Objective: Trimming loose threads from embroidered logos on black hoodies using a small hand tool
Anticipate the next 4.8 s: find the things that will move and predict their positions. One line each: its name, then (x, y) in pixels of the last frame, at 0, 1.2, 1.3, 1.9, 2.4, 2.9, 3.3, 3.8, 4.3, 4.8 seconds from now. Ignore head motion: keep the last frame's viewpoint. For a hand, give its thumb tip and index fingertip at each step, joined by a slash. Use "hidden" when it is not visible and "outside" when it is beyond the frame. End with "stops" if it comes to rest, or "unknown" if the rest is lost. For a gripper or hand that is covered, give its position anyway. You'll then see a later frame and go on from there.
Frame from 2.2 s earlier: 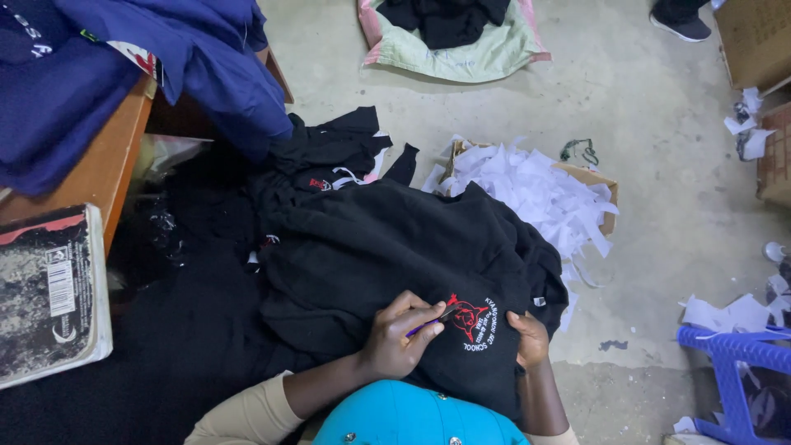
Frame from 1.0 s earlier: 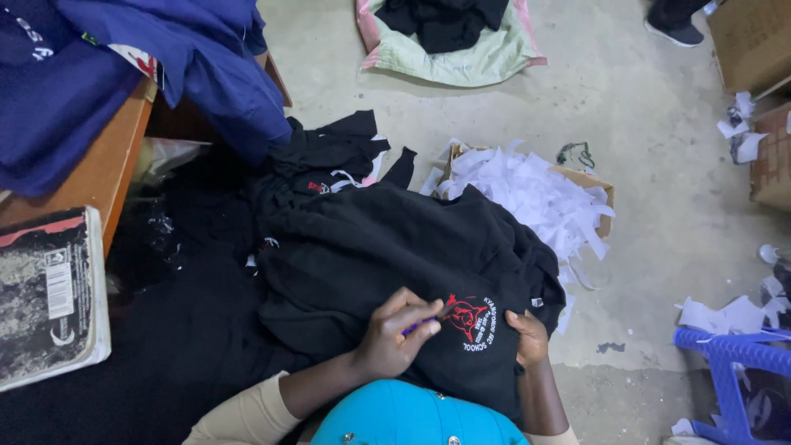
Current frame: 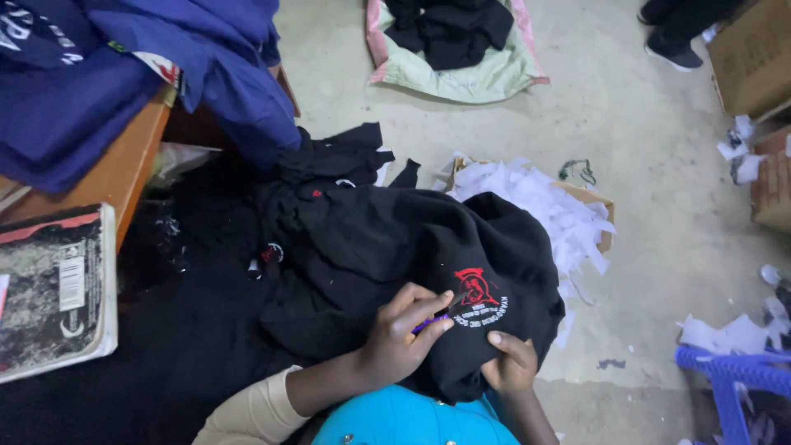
purple thread snips: (435, 320) (450, 316) (448, 314) (453, 311) (447, 381) (444, 311) (409, 288) (397, 298) (386, 307) (269, 183)
black hoodie with red logo: (426, 272) (428, 272) (429, 271) (429, 272) (432, 268) (439, 263) (438, 266) (445, 283) (451, 272) (383, 250)
black hoodie with red logo: (274, 229) (274, 229) (274, 229) (274, 229) (274, 229) (274, 229) (274, 229) (274, 229) (274, 229) (281, 212)
left hand: (449, 324)/(451, 297) (449, 322)/(456, 302) (448, 321)/(451, 300) (448, 319)/(454, 297) (460, 423)/(494, 383) (455, 319)/(474, 320) (421, 290)/(438, 263) (415, 230)/(429, 210) (375, 318)/(382, 323) (282, 173)/(285, 179)
right hand: (488, 334)/(490, 296) (490, 341)/(483, 310) (489, 341)/(486, 307) (486, 342)/(491, 302) (514, 322)/(509, 292) (514, 320)/(512, 291) (517, 317)/(515, 285) (511, 326)/(512, 299) (559, 289)/(575, 267) (384, 282)/(372, 240)

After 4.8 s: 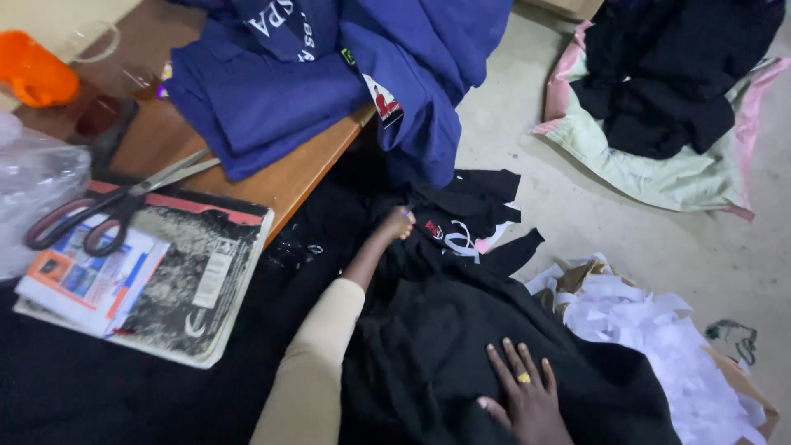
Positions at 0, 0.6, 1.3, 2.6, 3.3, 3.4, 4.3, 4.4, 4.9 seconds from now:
purple thread snips: (405, 214) (410, 223) outside hidden outside outside outside outside outside
black hoodie with red logo: (494, 365) (521, 372) outside stops
black hoodie with red logo: (402, 247) (417, 249) outside outside outside (530, 444) (519, 415) (523, 425) (530, 434)
left hand: (422, 211)/(422, 218) (417, 227)/(417, 233) outside outside outside outside outside outside outside
right hand: (478, 399)/(489, 350) (486, 382)/(492, 345) outside outside outside outside outside outside outside

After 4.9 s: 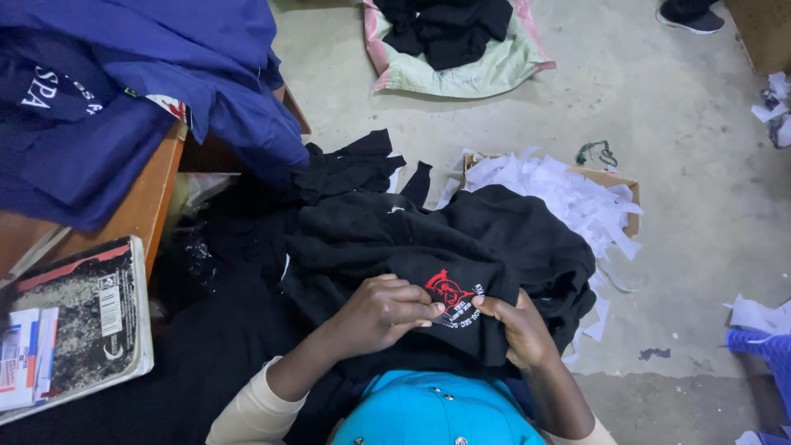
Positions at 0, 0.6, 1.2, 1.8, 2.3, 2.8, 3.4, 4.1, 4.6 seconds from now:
purple thread snips: (436, 318) (448, 311) stops
left hand: (432, 320)/(441, 313) (441, 315)/(450, 301) (444, 316)/(449, 302) (439, 313)/(448, 301) (443, 318)/(453, 302) (445, 310)/(453, 304) (440, 316)/(450, 304) stops

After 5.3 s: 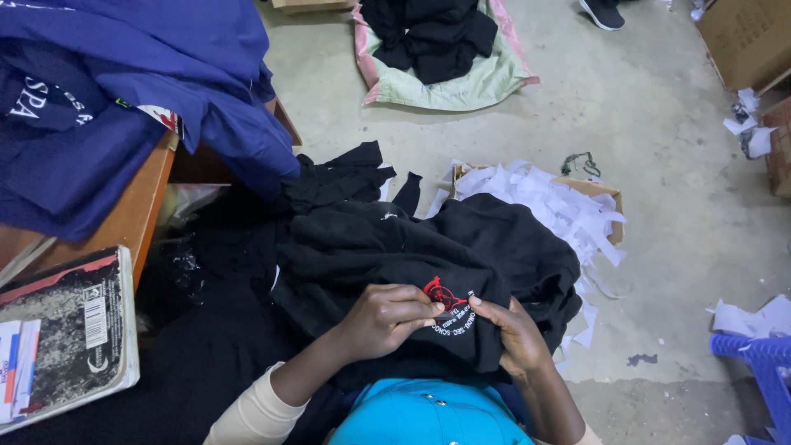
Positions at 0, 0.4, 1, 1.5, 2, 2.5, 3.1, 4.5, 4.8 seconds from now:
right hand: (469, 299)/(457, 283) (469, 300)/(458, 282) (475, 299)/(463, 282) (476, 301)/(463, 283) (474, 301)/(462, 285) (479, 294)/(463, 278) (475, 293)/(463, 285) (492, 287)/(474, 282) (493, 288)/(478, 287)

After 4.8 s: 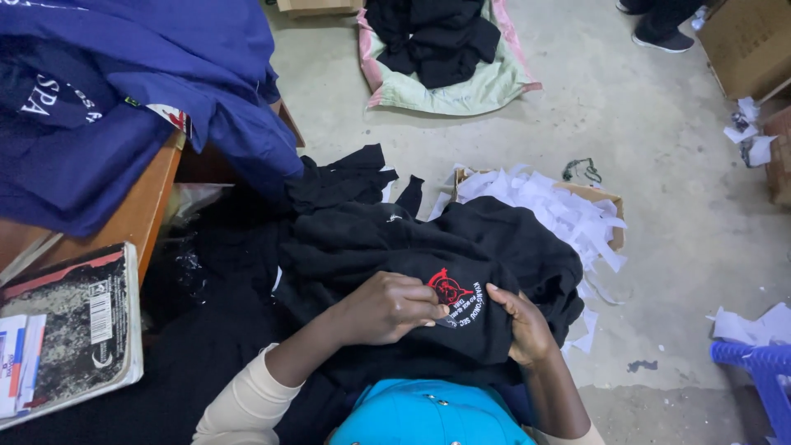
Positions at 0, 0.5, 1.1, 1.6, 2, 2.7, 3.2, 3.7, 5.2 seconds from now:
purple thread snips: (442, 318) (441, 322) (445, 318) (441, 319) (445, 317) (432, 306) (433, 314) (430, 296) (435, 305)
left hand: (437, 322)/(442, 314) (435, 318)/(439, 320) (435, 319)/(442, 315) (433, 322)/(442, 318) (439, 320)/(446, 314) (423, 313)/(428, 299) (429, 315)/(436, 307) (424, 302)/(426, 290) (428, 306)/(435, 303)
right hand: (495, 290)/(480, 289) (493, 291)/(484, 291) (489, 292)/(478, 290) (490, 292)/(480, 288) (494, 292)/(488, 291) (495, 292)/(463, 288) (493, 294)/(466, 289) (495, 303)/(474, 296) (494, 301)/(466, 294)

